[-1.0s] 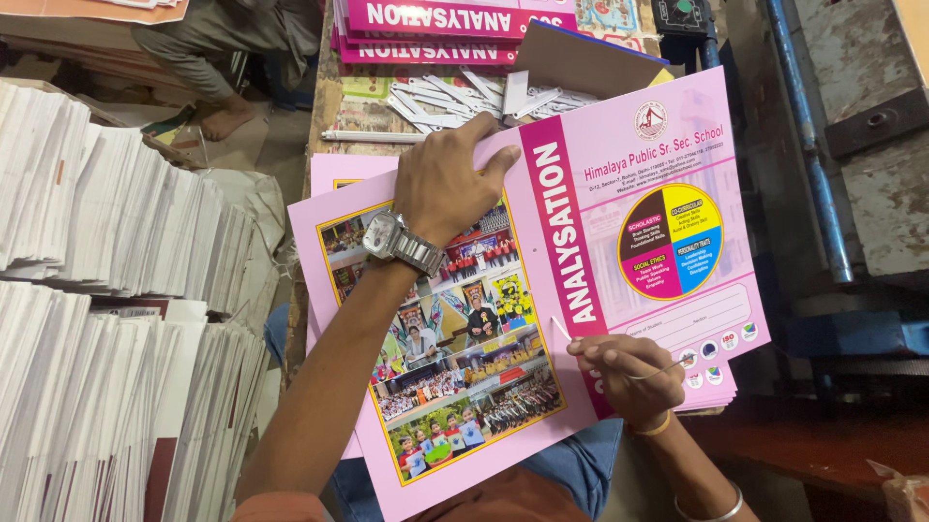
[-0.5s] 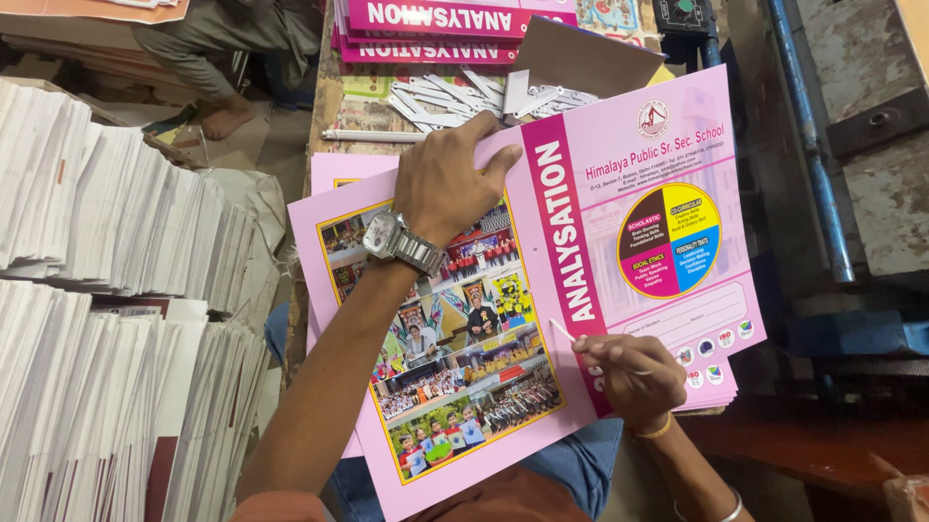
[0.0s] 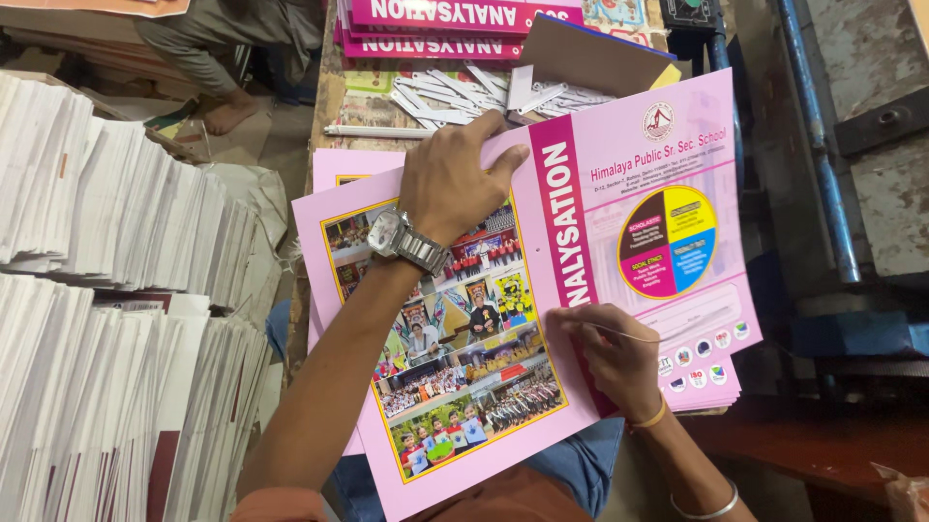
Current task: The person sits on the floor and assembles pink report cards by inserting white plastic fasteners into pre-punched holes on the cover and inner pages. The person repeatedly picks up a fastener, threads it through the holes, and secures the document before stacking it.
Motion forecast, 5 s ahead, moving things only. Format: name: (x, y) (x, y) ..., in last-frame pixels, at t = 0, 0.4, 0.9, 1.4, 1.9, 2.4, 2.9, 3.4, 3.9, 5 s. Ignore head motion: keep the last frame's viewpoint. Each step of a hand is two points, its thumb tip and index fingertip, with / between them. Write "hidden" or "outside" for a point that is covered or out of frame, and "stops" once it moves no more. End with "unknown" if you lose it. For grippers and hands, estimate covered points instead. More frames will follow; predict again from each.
pink report card folder: (543, 287) (543, 286) (545, 279) (547, 277) (546, 277) (547, 280) (553, 282) (555, 280) (658, 320) (588, 358)
white plastic fastener strip: (584, 325) (590, 332) (570, 310) (564, 273) (564, 277) (567, 283) (565, 280) (556, 268) hidden (640, 472)
left hand: (524, 150)/(504, 133) (520, 147)/(501, 133) (528, 140)/(505, 123) (534, 141)/(507, 124) (537, 143)/(511, 126) (541, 150)/(516, 136) (558, 160)/(539, 127) (549, 149)/(533, 135) (699, 121)/(684, 124) (628, 263)/(656, 214)
right hand: (577, 322)/(571, 312) (562, 329)/(556, 311) (575, 313)/(593, 286) (580, 304)/(586, 280) (588, 305)/(587, 289) (584, 311)/(583, 297) (575, 295)/(575, 279) (562, 276)/(569, 260) (702, 310)/(685, 228) (640, 344)/(602, 320)

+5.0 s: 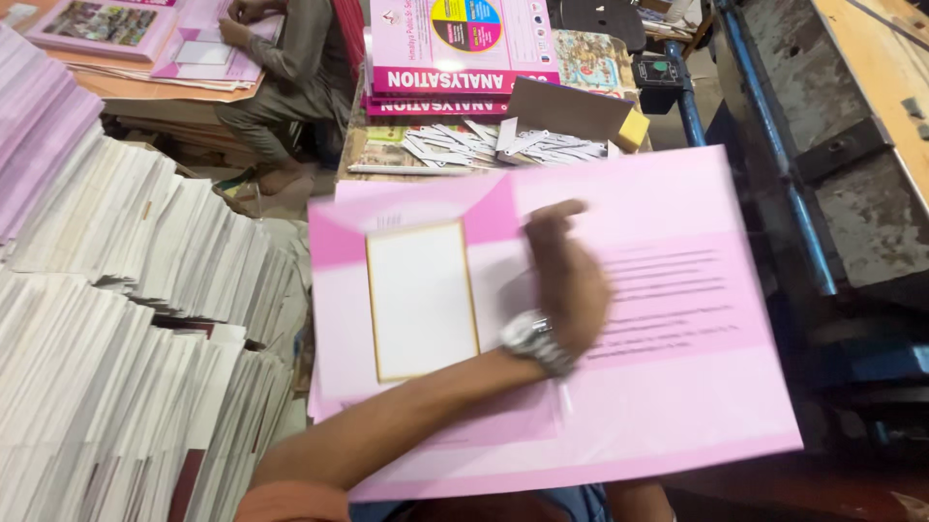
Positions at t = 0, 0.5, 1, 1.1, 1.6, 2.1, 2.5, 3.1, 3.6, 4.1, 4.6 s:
pink report card folder: (549, 331) (535, 353) (526, 348) (524, 343) (520, 338) (514, 333) stops
white plastic fastener strip: (565, 391) (545, 373) (540, 370) (540, 370) (532, 344) (526, 343) (529, 349) (526, 351) (531, 341) stops
left hand: (573, 247)/(579, 200) (531, 285)/(511, 266) (522, 275)/(515, 274) (522, 270)/(514, 271) (516, 289)/(526, 269) (520, 282)/(523, 282) (513, 271)/(508, 267) (517, 283)/(507, 277) (516, 281)/(511, 273) stops
right hand: (601, 326)/(572, 311) (661, 331)/(644, 319) (665, 443)/(656, 394) (575, 424)/(557, 378) (536, 334)/(538, 331) (533, 335)/(536, 333) (545, 347)/(546, 323) (537, 355)/(531, 344) (534, 232)/(533, 229) (459, 150)/(447, 149) (455, 149)/(457, 152)

